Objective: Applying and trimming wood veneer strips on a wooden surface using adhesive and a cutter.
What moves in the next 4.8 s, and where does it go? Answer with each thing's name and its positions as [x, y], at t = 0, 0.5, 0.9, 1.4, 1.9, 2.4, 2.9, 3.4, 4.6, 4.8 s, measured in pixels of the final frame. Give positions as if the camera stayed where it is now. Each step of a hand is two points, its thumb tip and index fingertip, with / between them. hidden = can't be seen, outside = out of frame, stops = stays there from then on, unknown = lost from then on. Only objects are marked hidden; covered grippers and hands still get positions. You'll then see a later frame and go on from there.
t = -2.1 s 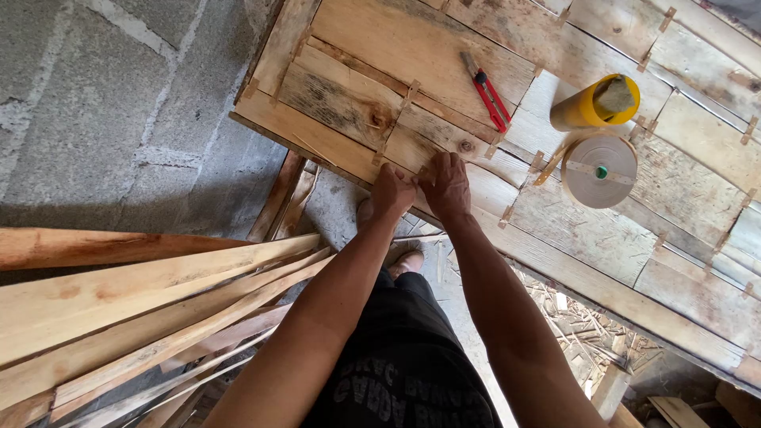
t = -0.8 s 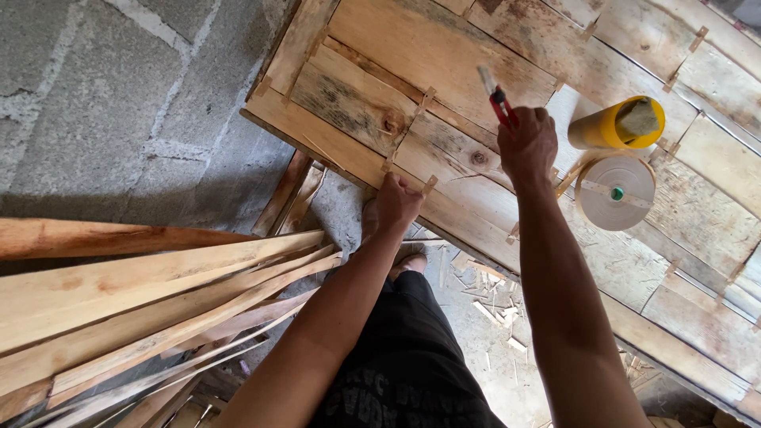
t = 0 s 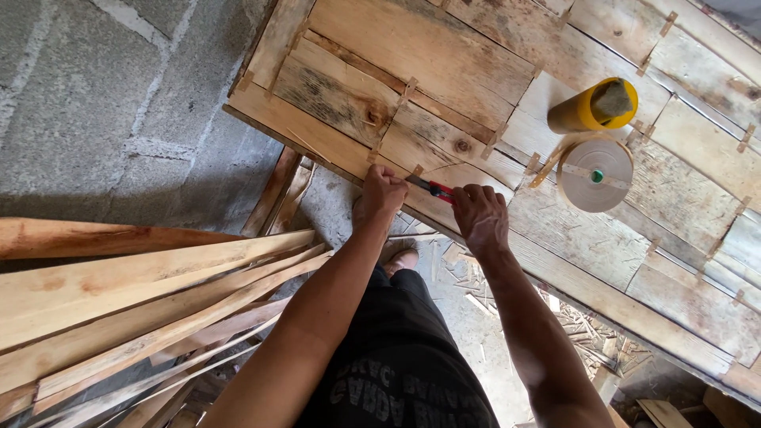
red utility knife: [440, 191] [460, 204] [485, 208] [493, 217] stops
strip of brown adhesive tape: [409, 178] [405, 191] [370, 214] [326, 217] [359, 206] [349, 207] [298, 232] [275, 171] [284, 154] [284, 153]
left hand: [408, 183]/[394, 172] [406, 184]/[391, 173] [347, 199]/[337, 191] [311, 208]/[299, 200] [365, 212]/[354, 184] [354, 206]/[337, 180] [293, 174]/[296, 175] [315, 113]/[298, 79] [321, 125]/[307, 90] [320, 127]/[307, 96]
right hand: [454, 203]/[455, 195] [472, 219]/[475, 209] [468, 232]/[498, 199] [393, 231]/[407, 190] [363, 212]/[361, 199] [360, 209]/[362, 206] [316, 229]/[309, 216] [295, 181]/[291, 175] [296, 162]/[298, 159] [296, 160]/[297, 157]

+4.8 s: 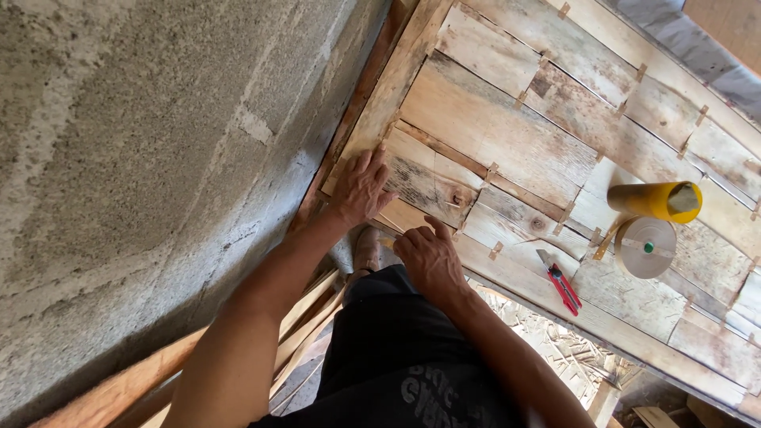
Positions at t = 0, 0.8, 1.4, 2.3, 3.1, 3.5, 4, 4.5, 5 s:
red utility knife: [560, 283] [560, 283] [560, 283] [560, 283] [560, 283] [560, 283] [560, 283] [562, 278] [574, 276]
strip of brown adhesive tape: [386, 243] [378, 225] [375, 155] [377, 153] [380, 150] [379, 157] [380, 154] [367, 192] [358, 198]
left hand: [395, 197]/[380, 166] [381, 168]/[381, 167] [376, 165]/[377, 171] [377, 153]/[376, 171] stops
right hand: [400, 250]/[400, 246] [397, 218]/[399, 221] [385, 143]/[386, 147] [379, 142]/[384, 141] [380, 142]/[398, 131] [384, 148]/[399, 129] [466, 190]/[474, 175] [556, 286]/[571, 271] [567, 286]/[580, 276]

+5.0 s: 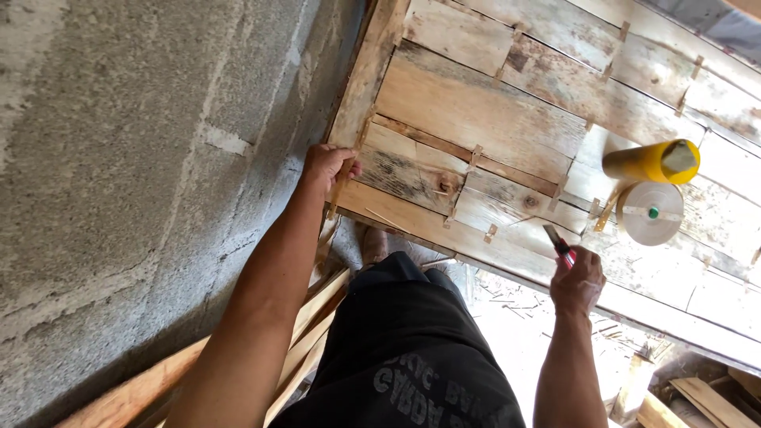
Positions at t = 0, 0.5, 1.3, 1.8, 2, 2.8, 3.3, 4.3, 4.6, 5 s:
red utility knife: [562, 250] [396, 159] [376, 151] [371, 151] [370, 151] [433, 194] stops
strip of brown adhesive tape: [338, 194] [335, 193] [331, 194] [332, 193] [333, 193] [308, 202] [320, 270] [408, 200] [405, 172] [388, 158]
left hand: [355, 150]/[356, 155] [351, 152]/[352, 155] [347, 149]/[349, 154] [349, 148]/[351, 151] [349, 149]/[352, 152] [288, 180]/[293, 181] [293, 251]/[300, 249] [401, 198]/[404, 197] [398, 172]/[402, 168] [373, 138]/[372, 113]
right hand: [558, 259]/[570, 249] [406, 166]/[405, 158] [381, 154]/[382, 148] [382, 158]/[376, 149] [381, 160]/[371, 149] [377, 170]/[391, 135] [350, 174]/[382, 123] [412, 192]/[414, 188] [412, 163]/[412, 161] [403, 166]/[401, 158]

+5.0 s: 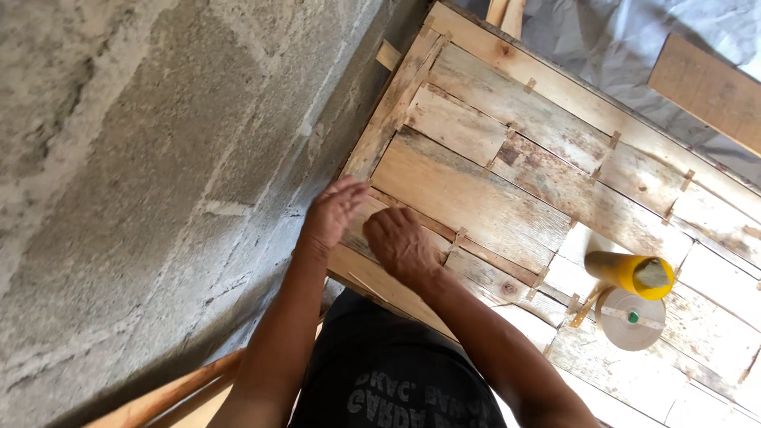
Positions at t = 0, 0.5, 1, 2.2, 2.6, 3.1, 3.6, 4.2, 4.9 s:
red utility knife: [417, 252] [417, 252] [417, 252] [417, 252] [417, 252] [405, 247] [425, 228] [411, 156] [416, 162]
strip of brown adhesive tape: [363, 226] [389, 167] [388, 134] [389, 134] [390, 145] [369, 190] [367, 188] stops
left hand: [354, 202]/[360, 175] [385, 179]/[383, 177] [389, 135]/[388, 155] [384, 140]/[386, 157] [389, 140]/[389, 158] [390, 155]/[386, 163] [386, 156]/[387, 161] [384, 152]/[386, 157] [383, 148]/[387, 149]
right hand: [376, 235]/[375, 227] [403, 157]/[400, 160] [394, 124]/[394, 121] [393, 124]/[415, 112] [404, 150]/[415, 124] [404, 252]/[415, 241] [426, 230]/[435, 232] [421, 163]/[427, 153] [428, 164]/[432, 162]

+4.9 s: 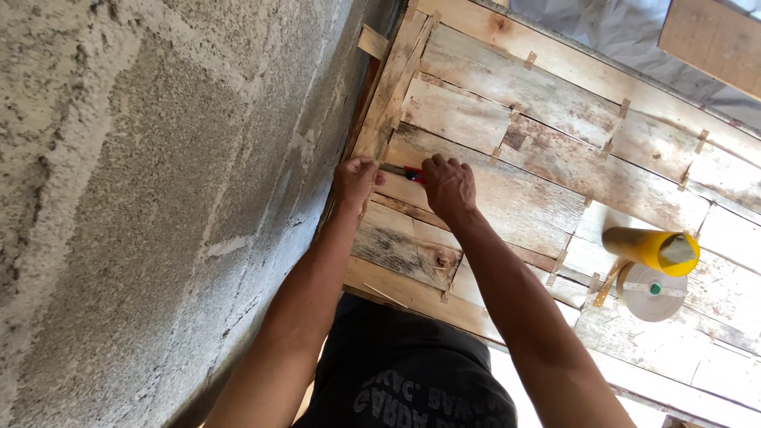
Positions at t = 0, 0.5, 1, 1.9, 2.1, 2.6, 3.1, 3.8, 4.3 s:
red utility knife: [411, 174] [524, 228] [613, 335] [682, 350] [688, 364] stops
strip of brown adhesive tape: [365, 202] [348, 204] [347, 247] [484, 360] [508, 371] [515, 364] [482, 354] [455, 359] [458, 353]
left hand: [376, 163]/[380, 164] [334, 177]/[340, 179] [333, 224]/[337, 222] [486, 346]/[485, 342] [510, 358]/[509, 357] [510, 359]/[511, 356] [481, 347]/[479, 347] [456, 352]/[455, 352] [457, 346]/[457, 345]
right hand: [424, 177]/[428, 174] [520, 244]/[532, 234] [596, 344]/[612, 348] [676, 347]/[706, 366] [633, 351]/[632, 346] [527, 372]/[522, 363] [509, 307]/[509, 302] [497, 284]/[496, 282] [499, 277]/[496, 277]

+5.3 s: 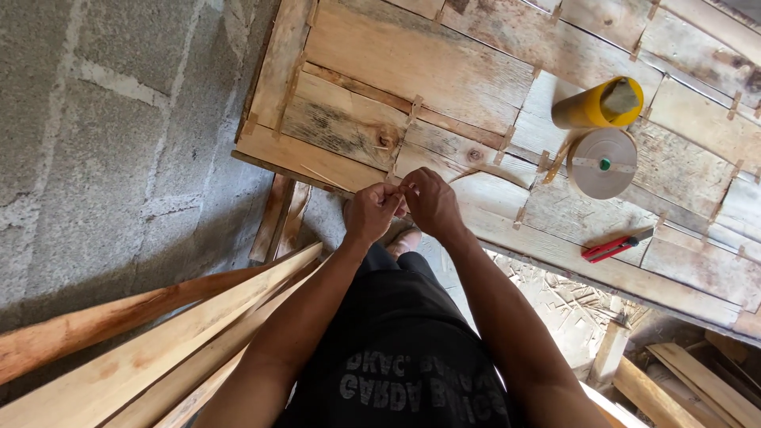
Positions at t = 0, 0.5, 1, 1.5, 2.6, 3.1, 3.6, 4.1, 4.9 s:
strip of brown adhesive tape: [401, 197] [396, 194] [398, 183] [403, 132] [406, 124] [403, 124] [404, 124] [403, 132] [402, 133]
left hand: [402, 195]/[404, 196] [396, 194]/[403, 185] [391, 173]/[395, 175] [403, 136]/[400, 152] [404, 136]/[388, 143] [403, 136]/[387, 143] [403, 129]/[390, 143] [402, 135]/[383, 138] [392, 149]/[381, 144]
right hand: [404, 189]/[405, 188] [408, 201]/[404, 190] [416, 179]/[413, 180] [408, 123]/[411, 123] [411, 118]/[425, 118] [400, 120]/[424, 119] [406, 130]/[422, 116] [399, 136]/[423, 112] [599, 225]/[632, 232]

